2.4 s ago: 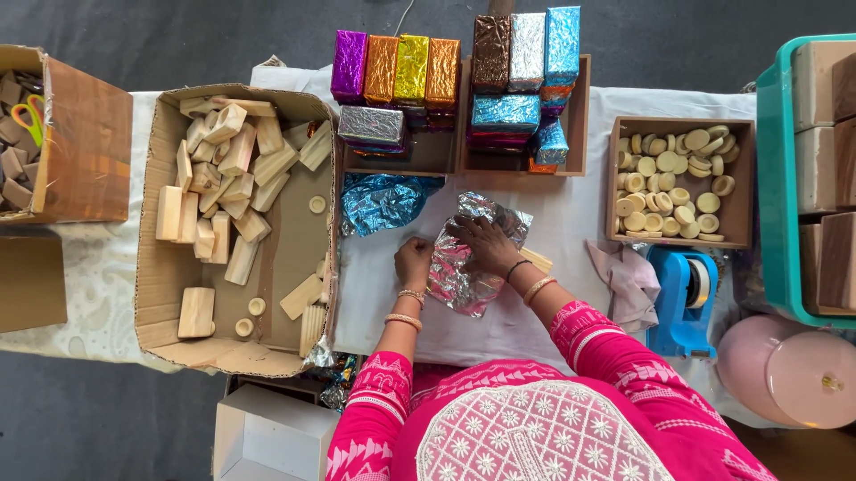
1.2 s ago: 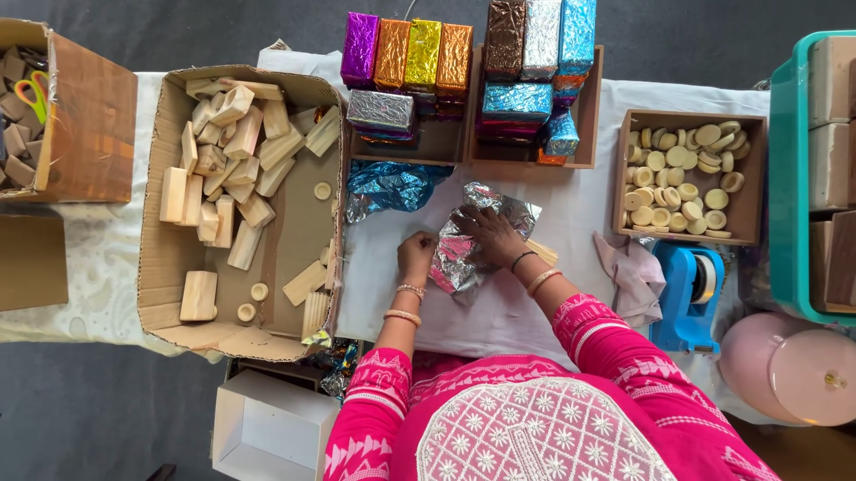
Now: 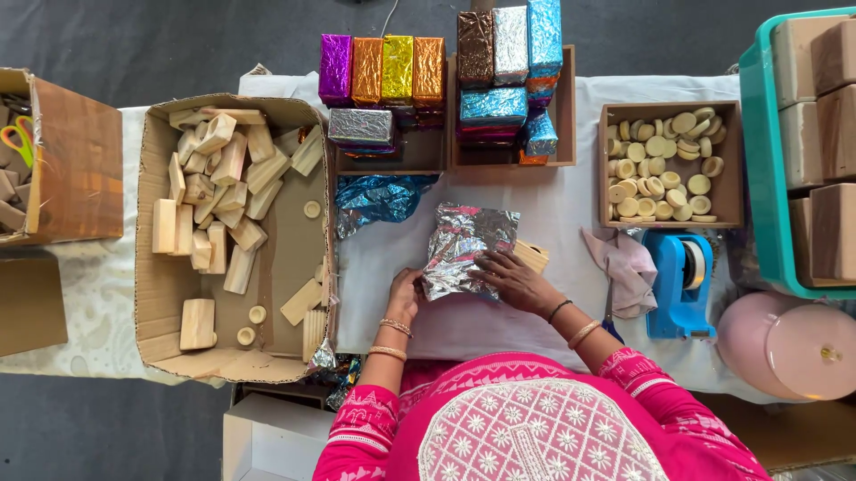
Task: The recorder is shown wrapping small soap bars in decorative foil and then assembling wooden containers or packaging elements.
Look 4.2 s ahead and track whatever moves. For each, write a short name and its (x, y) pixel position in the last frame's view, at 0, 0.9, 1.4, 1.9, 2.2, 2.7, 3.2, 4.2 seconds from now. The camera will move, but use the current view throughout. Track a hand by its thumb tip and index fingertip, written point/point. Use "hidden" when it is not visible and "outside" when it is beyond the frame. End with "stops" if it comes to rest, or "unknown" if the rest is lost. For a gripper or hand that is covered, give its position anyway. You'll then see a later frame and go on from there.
silver and blue foil sheet: (469, 250) (465, 271) (471, 225) (488, 241) (484, 238) (482, 233) (482, 232) (487, 227)
rectangular wooden block: (530, 257) (530, 257) (530, 255) (531, 254) (527, 258) (535, 264) (532, 233) (484, 234)
left hand: (420, 270)/(418, 272) (400, 277)/(418, 278) (473, 256)/(470, 242) (480, 256)/(475, 232) (484, 268)/(471, 225) (483, 267)/(473, 224) (483, 267)/(473, 223) (468, 287)/(457, 258)
right hand: (497, 284)/(468, 268) (494, 275)/(486, 264) (496, 210)/(501, 213) (516, 265)/(531, 240) (518, 274)/(527, 245) (531, 289)/(541, 247) (525, 249)/(547, 229) (494, 251)/(489, 214)

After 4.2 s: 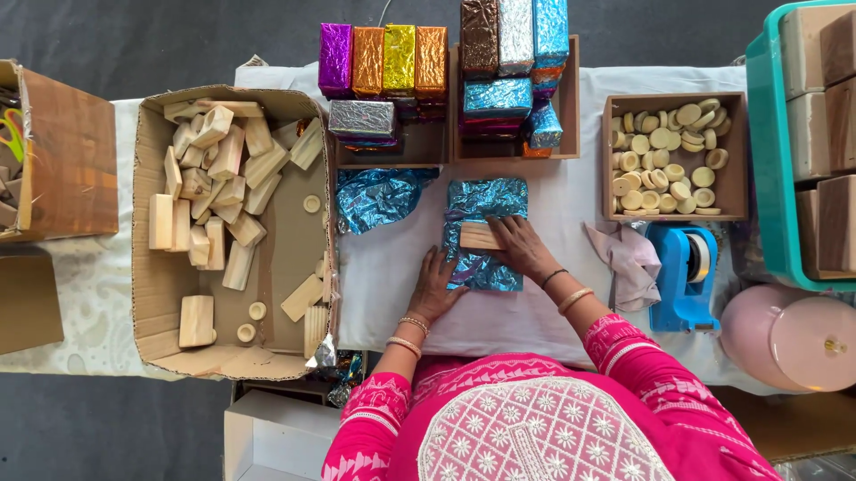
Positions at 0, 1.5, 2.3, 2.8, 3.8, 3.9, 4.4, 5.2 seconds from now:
silver and blue foil sheet: (486, 227) (483, 261) (485, 254) (487, 253) (485, 254) (485, 252) (482, 252) (487, 241)
left hand: (466, 288)/(455, 259) (456, 223)/(460, 216) (442, 256)/(454, 247) (470, 257)/(482, 244) (465, 261)/(483, 241) (464, 262)/(482, 242) (449, 223)/(431, 215) (474, 245)/(476, 217)
right hand: (492, 252)/(488, 214) (508, 240)/(526, 195) (512, 253)/(507, 249) (514, 253)/(509, 248) (491, 244)/(484, 226) stops

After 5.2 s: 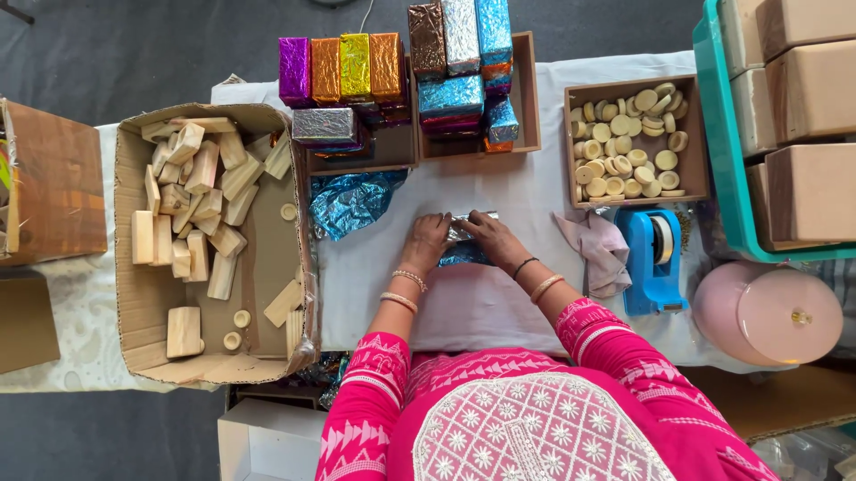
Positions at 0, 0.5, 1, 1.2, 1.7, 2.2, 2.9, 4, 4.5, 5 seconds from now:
right hand: (471, 238)/(456, 220) (516, 248)/(512, 228) (513, 278)/(510, 254) (499, 263)/(490, 231) (542, 300)/(539, 290) (693, 287)/(693, 284) (684, 297)/(699, 292) (540, 259)/(547, 255) (476, 246)/(480, 242) (469, 241)/(472, 236)

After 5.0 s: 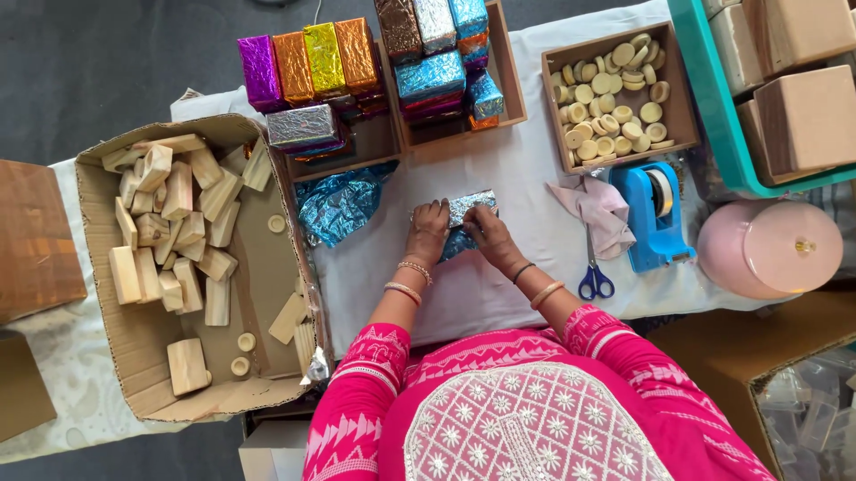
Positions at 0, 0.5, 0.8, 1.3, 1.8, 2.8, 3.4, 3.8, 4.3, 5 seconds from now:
silver and blue foil sheet: (460, 223) (460, 224) (460, 226) (459, 226) (459, 230) (468, 228) (462, 225) (456, 218) (448, 225) (439, 222)
left hand: (445, 227)/(446, 200) (446, 230)/(446, 199) (445, 229)/(446, 200) (446, 233)/(446, 201) (444, 231)/(445, 201) (447, 229)/(446, 199) (444, 229)/(448, 205) (442, 224)/(447, 215) (449, 260)/(441, 221) (409, 216)/(404, 218)
right hand: (467, 224)/(469, 219) (472, 232)/(474, 229) (468, 230)/(470, 225) (468, 225)/(480, 216) (464, 224)/(482, 209) (506, 226)/(503, 236) (490, 254)/(472, 243) (467, 220)/(464, 211) (466, 212)/(466, 207) (462, 208)/(466, 203)

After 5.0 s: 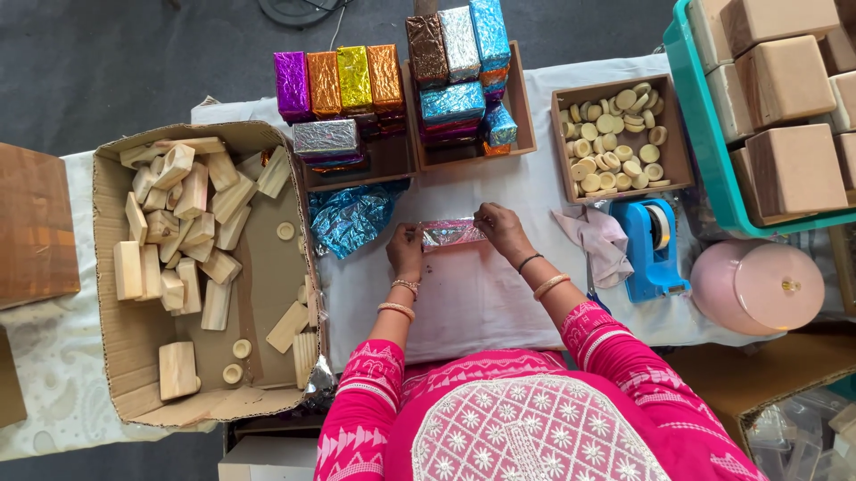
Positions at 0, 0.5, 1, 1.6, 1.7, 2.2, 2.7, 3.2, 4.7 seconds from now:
silver and blue foil sheet: (451, 234) (454, 227) (459, 229) (467, 227) (466, 226) (456, 229) stops
left hand: (421, 227)/(416, 229) (443, 238)/(441, 230) (443, 239)/(449, 235) (447, 231)/(449, 226) (447, 232)/(445, 220) (427, 229)/(413, 214) (422, 225)/(419, 223) (429, 233)/(426, 222) (422, 226)/(418, 227)
right hand: (475, 222)/(480, 217) (475, 219)/(480, 214) (486, 213)/(490, 204) (491, 217)/(487, 216) (493, 219)/(483, 219) (495, 218)/(483, 215) (489, 220)/(483, 212) stops

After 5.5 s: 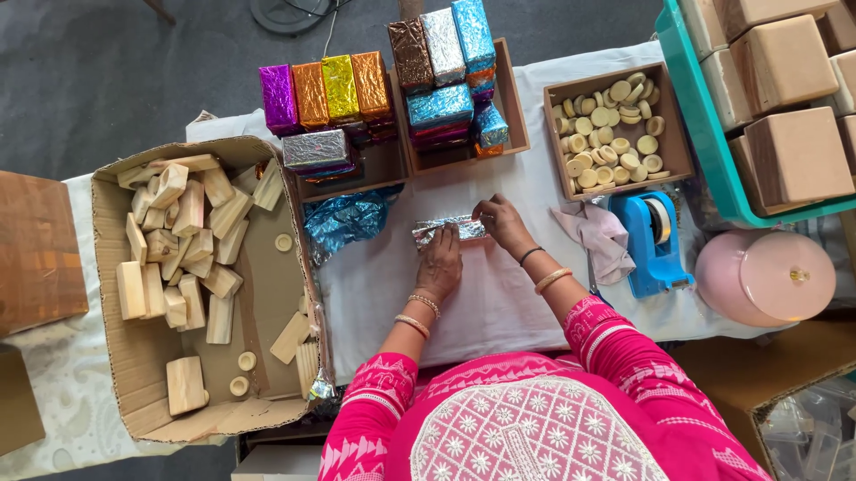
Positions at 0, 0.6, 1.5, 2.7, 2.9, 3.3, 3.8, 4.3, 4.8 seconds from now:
right hand: (481, 219)/(475, 216) (494, 217)/(497, 206) (715, 260)/(714, 254) (685, 277)/(694, 274) (680, 280)/(686, 279) (633, 298)/(632, 300) (474, 231)/(478, 228) (470, 223)/(471, 220) (474, 223)/(484, 213)

